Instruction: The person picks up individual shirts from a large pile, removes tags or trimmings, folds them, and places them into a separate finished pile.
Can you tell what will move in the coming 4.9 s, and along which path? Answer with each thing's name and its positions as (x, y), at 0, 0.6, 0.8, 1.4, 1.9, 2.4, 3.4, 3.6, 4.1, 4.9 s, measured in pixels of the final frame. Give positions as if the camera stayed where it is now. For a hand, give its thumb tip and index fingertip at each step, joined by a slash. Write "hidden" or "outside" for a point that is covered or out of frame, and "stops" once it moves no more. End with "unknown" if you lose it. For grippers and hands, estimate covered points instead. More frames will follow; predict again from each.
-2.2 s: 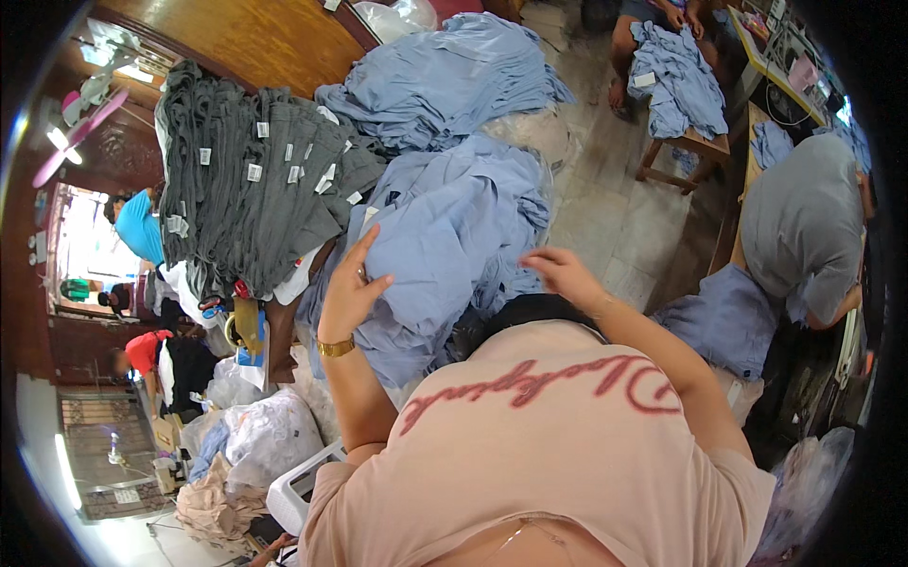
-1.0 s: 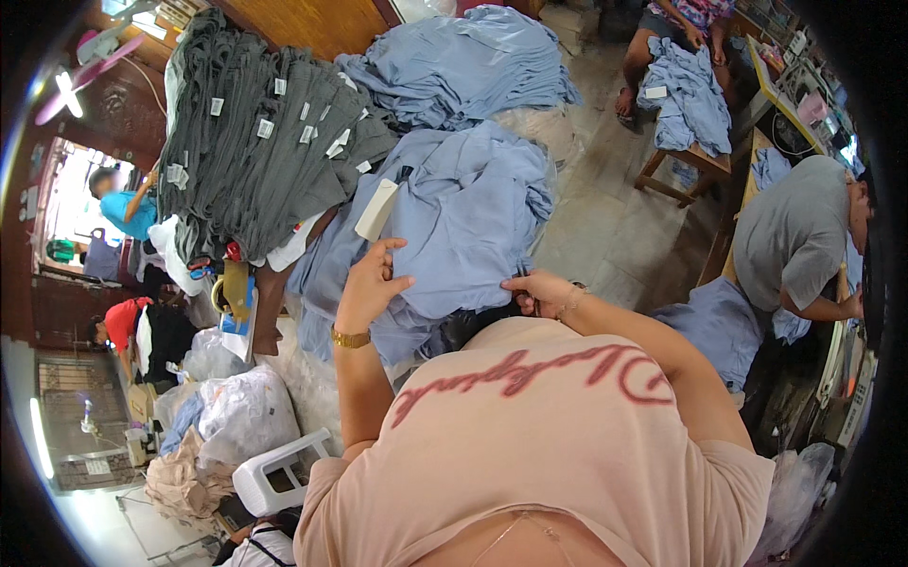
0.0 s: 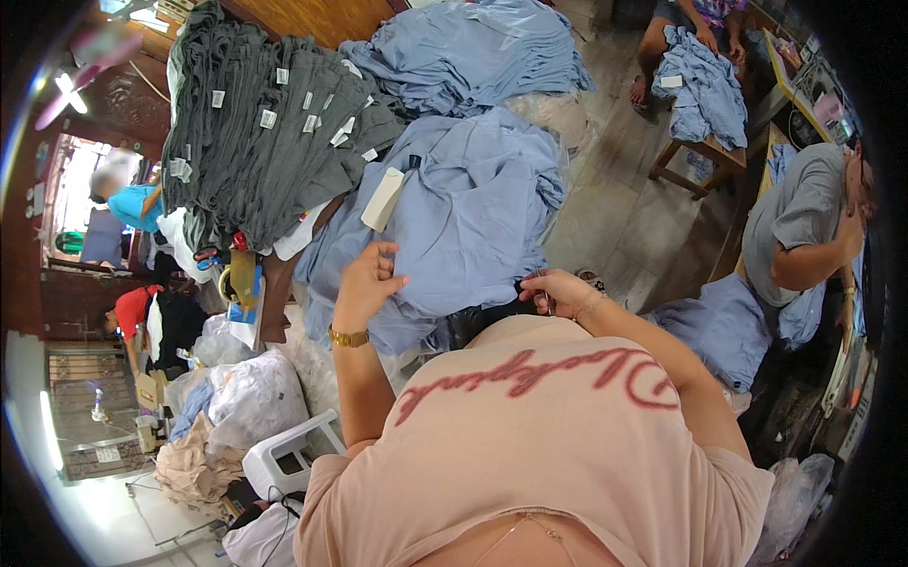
light blue shirt with hang tags: (457, 234) (457, 236) (456, 232) (447, 237) (464, 227) (476, 205) (464, 218) (452, 212) (452, 220) (466, 209)
small metal thread snips: (522, 288) (623, 291) (621, 298) (617, 316) hidden hidden hidden hidden (621, 311) hidden
left hand: (405, 281)/(396, 251) (397, 290)/(398, 257) (393, 284)/(393, 243) (381, 272)/(389, 226) (395, 241)/(390, 179) (389, 218)/(392, 166) (365, 241)/(364, 179) (376, 244)/(366, 176) (391, 248)/(379, 181) (364, 216)/(362, 162)
right hand: (522, 285)/(524, 283) (611, 295)/(606, 293) (629, 339)/(627, 336) (620, 328)/(617, 323) (624, 334)/(622, 328) (620, 335)/(616, 331) (620, 329)/(622, 328) stops

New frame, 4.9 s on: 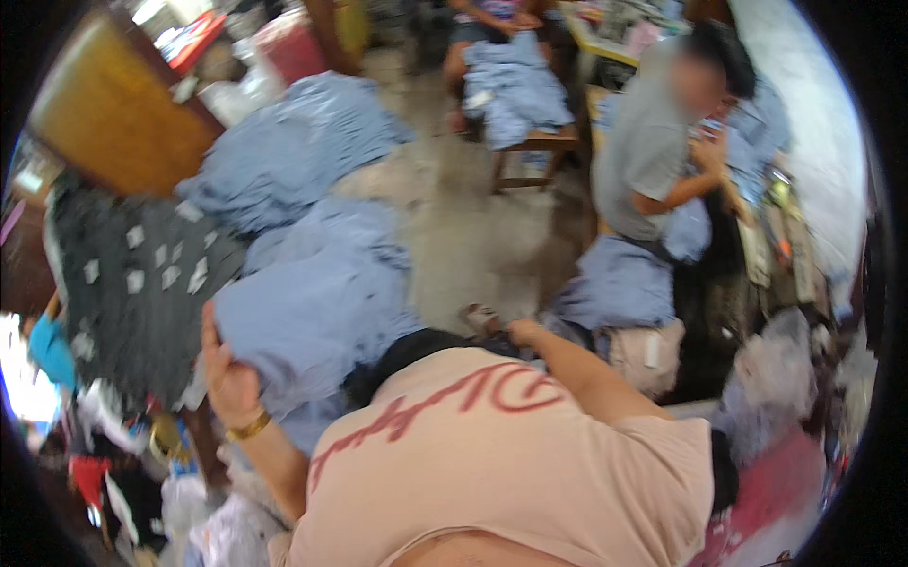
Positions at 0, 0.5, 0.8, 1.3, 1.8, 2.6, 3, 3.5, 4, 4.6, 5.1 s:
light blue shirt with hang tags: (305, 312) (275, 336) (275, 339) (267, 339) (269, 335) (287, 322) (320, 280) (323, 261) (279, 308) (296, 308) (303, 314)
small metal thread snips: hidden hidden (506, 325) hidden hidden hidden hidden (393, 200) (382, 195) (367, 189) (365, 219)
left hand: (227, 350)/(214, 302) (210, 383)/(200, 342) (208, 389)/(206, 348) (216, 394)/(203, 341) (225, 404)/(208, 340) (211, 346)/(213, 340) (314, 268)/(325, 280) (276, 297)/(289, 286) (206, 346)/(205, 346) (280, 401)/(286, 401) (322, 394)/(310, 388)
right hand: (513, 339)/(511, 338) (520, 336)/(515, 335) (514, 333)/(508, 333) (520, 331)/(516, 330) (513, 328)/(510, 327) (518, 307)/(512, 306) (528, 278)/(526, 276) (389, 206)/(391, 212) (304, 214)/(316, 216) (354, 186)/(355, 191) (345, 220)/(353, 219)

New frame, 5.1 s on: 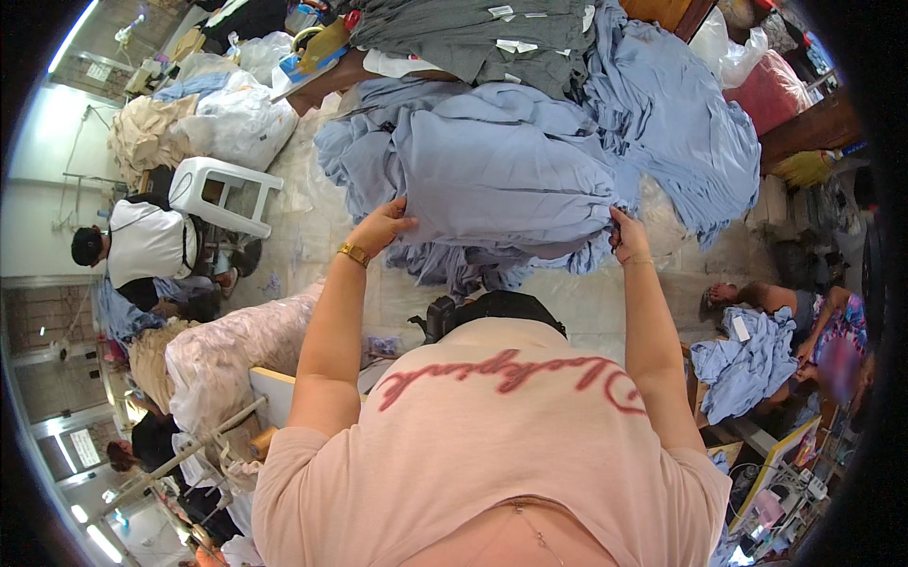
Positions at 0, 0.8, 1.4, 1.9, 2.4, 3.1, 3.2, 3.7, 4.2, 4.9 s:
light blue shirt with hang tags: (504, 177) (526, 183) (502, 178) (454, 179) (464, 202) (479, 198) (484, 199) (486, 185) (482, 195) (463, 195)
small metal thread snips: (617, 228) (691, 257) (685, 214) (623, 216) (526, 221) (632, 156) (630, 154) (604, 145) (609, 209) (555, 180)
left hand: (418, 221)/(422, 200) (471, 254)/(472, 234) (411, 217)/(407, 209) (467, 246)/(467, 228) (452, 213)/(466, 199) (432, 133)/(419, 119) (433, 133)/(420, 116) (384, 89)/(380, 57) unknown
right hand: (614, 205)/(616, 214) (703, 232)/(702, 237) (694, 187)/(694, 195) (510, 180)/(525, 191) (510, 240)/(506, 228) (601, 170)/(603, 164) (600, 168)/(603, 163) (590, 152)/(589, 148) (587, 206)/(590, 204) (542, 183)/(553, 182)

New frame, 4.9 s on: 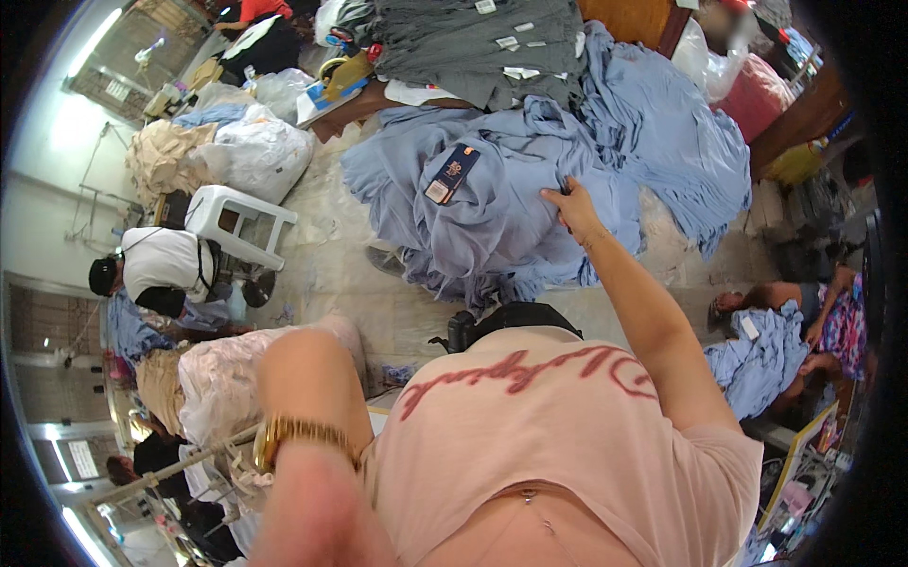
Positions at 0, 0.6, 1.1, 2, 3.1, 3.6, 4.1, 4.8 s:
light blue shirt with hang tags: (482, 206) (445, 166) (379, 172) (452, 183) (449, 175) (289, 157) (238, 211) (236, 242)
small metal thread snips: (565, 189) (496, 122) (553, 171) (614, 232) (635, 237) (648, 241) (580, 257) hidden
left hand: outside (437, 216)/(471, 209) (299, 178)/(322, 141) (424, 220)/(434, 221) (441, 198)/(442, 191) (248, 154)/(242, 128) (184, 212)/(190, 208) (174, 241)/(177, 234)
right hand: (553, 192)/(562, 191) (476, 105)/(477, 118) (546, 144)/(540, 136) (615, 214)/(611, 213) outside (631, 229)/(628, 223) (571, 251)/(574, 251) (527, 247)/(520, 235)

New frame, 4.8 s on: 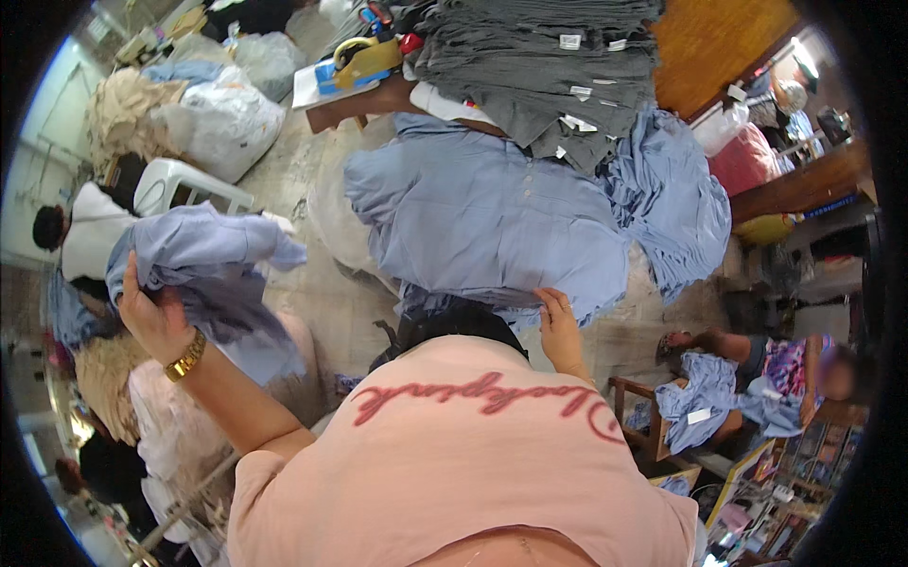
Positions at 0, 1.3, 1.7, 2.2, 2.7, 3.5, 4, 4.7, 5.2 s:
light blue shirt with hang tags: (213, 269) (258, 248) (276, 260) (287, 276) (301, 262) (310, 258) (275, 263) (264, 267) (271, 262)
small metal thread snips: hidden (504, 304) (531, 301) (563, 298) (545, 301) (613, 243) (638, 220) hidden hidden
light blue button-up shirt: (490, 220) (476, 219) (472, 218) (475, 228) (477, 229) (494, 223) (487, 228) (502, 230) (536, 172)
left hand: (130, 264)/(134, 249) (231, 249)/(231, 236) (248, 260)/(241, 243) (257, 276)/(252, 259) (271, 265)/(262, 245) (261, 255)/(255, 238) (227, 261)/(212, 247) (227, 259)/(209, 246) (225, 257)/(224, 252)
right hand: (543, 310)/(538, 296) (496, 297)/(501, 300) (501, 191)/(514, 189) (547, 297)/(556, 303) (528, 298)/(537, 305) (627, 210)/(624, 208) (623, 218)/(622, 216) (657, 186)/(654, 192) (729, 108)/(730, 110)

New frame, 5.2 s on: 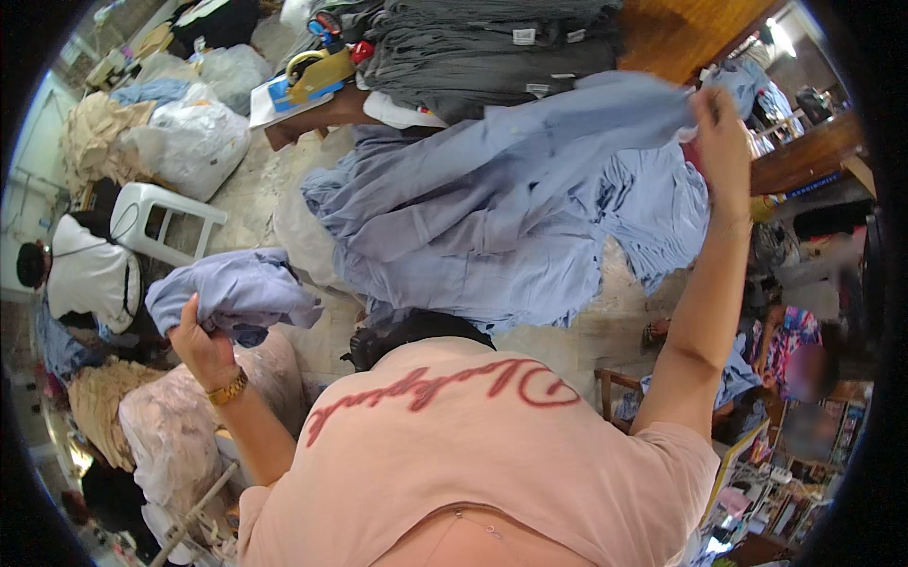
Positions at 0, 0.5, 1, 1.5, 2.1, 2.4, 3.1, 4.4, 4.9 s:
light blue shirt with hang tags: (231, 293) (246, 286) (248, 284) (234, 288) (227, 262) (225, 267) (225, 290) (197, 307) (199, 297)
small metal thread snips: hidden hidden hidden hidden hidden (564, 264) (589, 310) hidden hidden
light blue button-up shirt: (490, 177) (480, 227) (480, 225) (472, 223) (466, 226) (467, 225) (464, 231) (449, 226) (446, 220)
left hand: (188, 294)/(186, 288) (192, 282)/(192, 275) (175, 289)/(181, 284) (174, 286)/(170, 281) (152, 258)/(161, 254) (158, 265)/(164, 260) (172, 290)/(167, 279) (149, 313)/(141, 300) (149, 303)/(143, 292)
right hand: (697, 93)/(699, 94) (581, 318)/(588, 313) (649, 225)/(653, 223) (549, 204)/(560, 199) (424, 281)/(424, 266) (560, 261)/(565, 255) (580, 303)/(585, 306) (504, 192)/(512, 185) (488, 232)/(492, 226)

